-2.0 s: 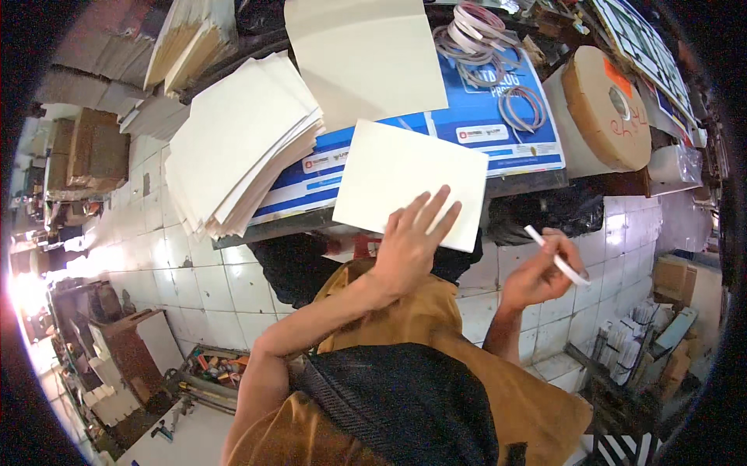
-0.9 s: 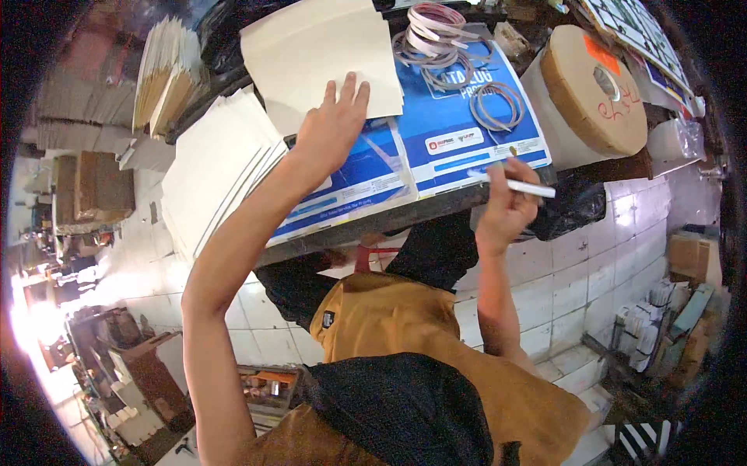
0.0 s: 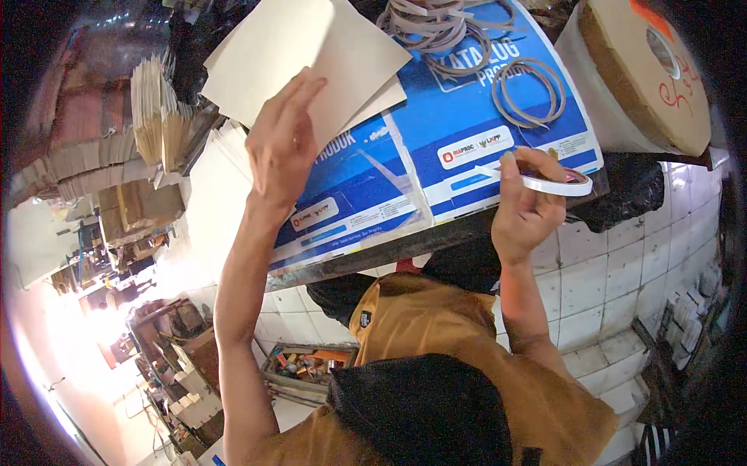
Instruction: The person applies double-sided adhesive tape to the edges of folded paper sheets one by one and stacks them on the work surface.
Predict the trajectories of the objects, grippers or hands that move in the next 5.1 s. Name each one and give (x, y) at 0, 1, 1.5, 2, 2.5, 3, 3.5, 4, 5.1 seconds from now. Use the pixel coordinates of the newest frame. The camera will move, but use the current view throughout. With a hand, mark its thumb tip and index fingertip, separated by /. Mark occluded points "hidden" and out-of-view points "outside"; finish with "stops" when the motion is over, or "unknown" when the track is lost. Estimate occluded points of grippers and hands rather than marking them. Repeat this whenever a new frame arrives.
thin white double-sided tape roll: (556, 182) (583, 216) (599, 252) (602, 253) (596, 250) (598, 253) (578, 277) (582, 274) (403, 255)
cream folded paper sheet: (306, 64) (408, 189) (385, 190) (350, 200) (356, 203) (343, 195) (401, 188) (401, 188) (400, 182)
left hand: (298, 104)/(309, 74) (389, 238)/(386, 199) (395, 259)/(358, 215) (311, 272)/(298, 238) (309, 277)/(299, 241) (308, 276)/(295, 254) (378, 268)/(337, 234) (389, 270)/(329, 228) (388, 283)/(334, 267)
right hand: (500, 163)/(516, 150) (546, 195)/(608, 153) (627, 262)/(645, 213) (625, 258)/(637, 224) (617, 251)/(630, 217) (614, 252)/(629, 219) (549, 250)/(604, 216) (552, 244)/(603, 216) (365, 251)/(358, 222)

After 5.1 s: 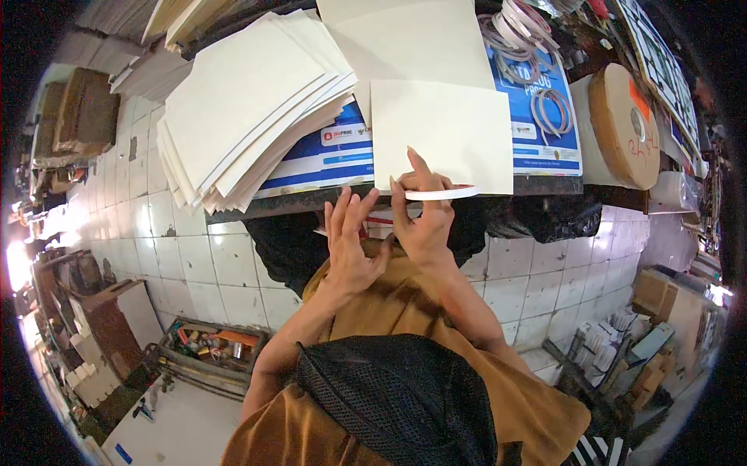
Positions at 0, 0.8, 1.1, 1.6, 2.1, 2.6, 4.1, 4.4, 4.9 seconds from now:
thin white double-sided tape roll: (442, 193) (548, 207) (546, 207) (532, 219) (557, 265) (556, 262) (520, 149) (540, 139) (530, 137)
cream folded paper sheet: (441, 135) (439, 138) (439, 136) (424, 132) (422, 137) (255, 82) (249, 91) stops
cream folded paper sheet: (411, 47) (411, 47) (411, 47) (411, 47) (411, 47) (411, 47) (421, 110) (417, 106) (418, 104)
left hand: (386, 234)/(357, 194) (402, 237)/(390, 192) (402, 237)/(389, 191) (470, 197)/(466, 152) (463, 204)/(465, 162) (306, 115)/(299, 75) (396, 220)/(378, 181) (398, 219)/(379, 177) (399, 207)/(376, 165)
right hand: (394, 186)/(410, 150) (517, 183)/(543, 165) (516, 182)/(536, 165) (496, 201)/(515, 181) (525, 235)/(534, 229) (535, 232)/(553, 222) (476, 142)/(496, 112) (509, 128)/(523, 113) (493, 138)/(502, 124)

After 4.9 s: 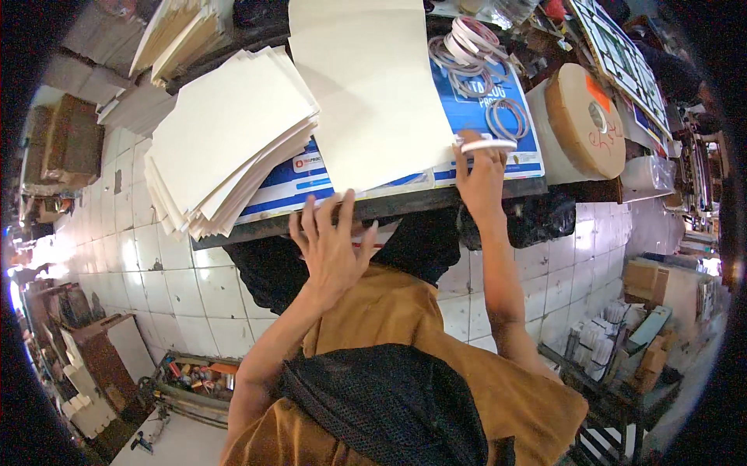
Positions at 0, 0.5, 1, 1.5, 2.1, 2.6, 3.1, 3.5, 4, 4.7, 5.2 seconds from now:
thin white double-sided tape roll: (488, 146) (504, 196) (552, 247) (538, 247) (475, 183) (389, 175) (486, 165) (494, 172) (477, 183) (523, 259) (533, 249)
cream folded paper sheet: (379, 128) (377, 132) (388, 162) (233, 119) (224, 124) (224, 124) (224, 124) (224, 124) (224, 124) (224, 124) hidden
cream folded paper sheet: (358, 41) (358, 41) (358, 41) (358, 41) (385, 138) (378, 139) (384, 138) (385, 137) (379, 129) (374, 132) (216, 67)
left hand: (369, 225)/(344, 187) (432, 186)/(418, 152) (433, 215)/(431, 174) (270, 137)/(267, 102) (398, 199)/(372, 153) (344, 228)/(314, 197) (358, 228)/(335, 195) (369, 229)/(353, 194) (389, 191)/(371, 155) (437, 191)/(420, 153) (251, 131)/(256, 69)
right hand: (453, 152)/(460, 137) (471, 186)/(484, 172) (520, 227)/(526, 226) (510, 226)/(528, 218) (433, 178)/(444, 160) (351, 187)/(354, 177) (442, 162)/(456, 144) (462, 162)/(470, 151) (443, 176)/(452, 163) (484, 225)/(496, 219) (512, 225)/(524, 218)

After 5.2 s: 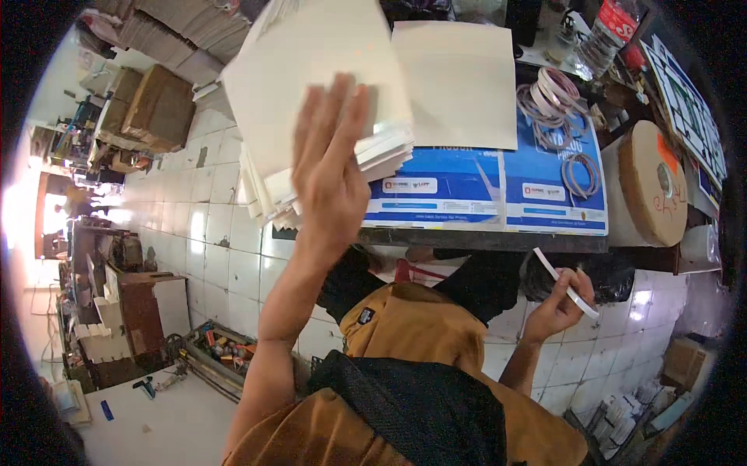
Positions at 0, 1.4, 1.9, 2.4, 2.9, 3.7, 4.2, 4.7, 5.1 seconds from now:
thin white double-sided tape roll: (580, 302) (473, 218) (473, 214) (553, 208) (543, 212) (567, 251) (559, 309) (570, 295) (569, 279)
cream folded paper sheet: (317, 87) (318, 138) (318, 138) (318, 138) (318, 138) (318, 138) (318, 138) hidden hidden
cream folded paper sheet: (458, 87) (455, 174) (454, 173) (455, 173) (455, 173) (453, 169) (453, 168) (312, 66) (325, 134)
left hand: (346, 151)/(356, 99) (424, 256)/(400, 213) (423, 267)/(402, 233) (432, 263)/(420, 226) (432, 263)/(418, 224) (496, 226)/(486, 190) (498, 229)/(484, 190) (310, 170)/(304, 140) (389, 155)/(380, 119)
right hand: (565, 276)/(578, 270) (440, 214)/(441, 197) (438, 213)/(441, 196) (522, 196)/(535, 184) (512, 202)/(521, 186) (533, 231)/(559, 212) (528, 271)/(583, 263) (537, 273)/(594, 258) (549, 253)/(580, 239)

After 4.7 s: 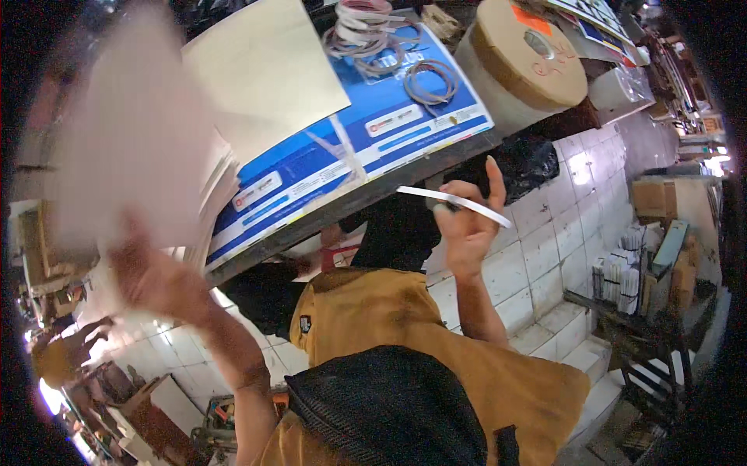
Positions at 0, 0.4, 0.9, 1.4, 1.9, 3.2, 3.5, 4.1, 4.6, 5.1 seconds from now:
thin white double-sided tape roll: (479, 211) (470, 195) (481, 195) (336, 205) (350, 203) (436, 135) (428, 172) (492, 224) (482, 221) (431, 202)
cream folded paper sheet: (134, 134) (173, 187) (165, 199) (165, 199) (165, 199) (165, 199) (165, 199) (165, 199) hidden hidden
cream folded paper sheet: (271, 79) (271, 79) (301, 151) (301, 156) (304, 156) (306, 155) (294, 152) (301, 165) (173, 196) (173, 195)
cream folded paper sheet: hidden hidden hidden hidden hidden hidden hidden hidden (298, 167) (314, 162)
left hand: (160, 236)/(142, 213) (217, 179)/(196, 151) (345, 160)/(315, 130) (306, 249)/(265, 225) (307, 247)/(270, 230) (305, 250)/(285, 237) (335, 209)/(306, 173) (368, 203)/(352, 164) (206, 196)/(186, 168) (341, 170)/(302, 140)
right hand: (428, 208)/(488, 160) (432, 180)/(461, 149) (451, 181)/(475, 154) (299, 216)/(289, 183) (311, 213)/(306, 192) (400, 136)/(402, 126) (388, 175)/(391, 158) (451, 199)/(463, 191) (448, 200)/(459, 191) (388, 195)/(401, 168)

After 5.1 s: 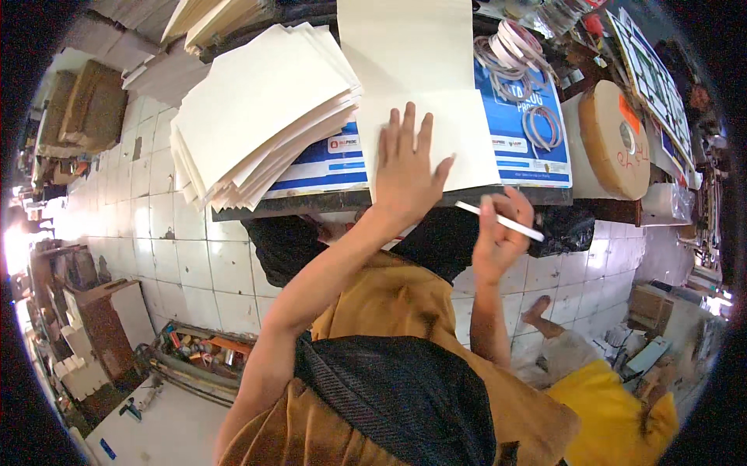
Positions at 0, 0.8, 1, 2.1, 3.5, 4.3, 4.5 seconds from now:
thin white double-sided tape roll: (517, 227) (442, 206) (445, 210) (519, 187) (566, 271) (557, 255) (546, 233)
cream folded paper sheet: (428, 142) (429, 144) (430, 144) (426, 143) (422, 149) (259, 100) (259, 100)
cream folded paper sheet: (406, 52) (406, 52) (406, 52) (406, 52) (406, 52) (407, 54) (419, 112)
left hand: (446, 161)/(425, 117) (377, 230)/(366, 191) (382, 229)/(366, 193) (380, 227)/(374, 207) (467, 208)/(452, 169) (446, 112)/(441, 81) (456, 174)/(440, 130)
right hand: (483, 204)/(505, 188) (396, 193)/(403, 166) (397, 196)/(406, 169) (486, 174)/(499, 157) (539, 241)/(571, 231) (535, 234)/(563, 219) (518, 213)/(542, 194)

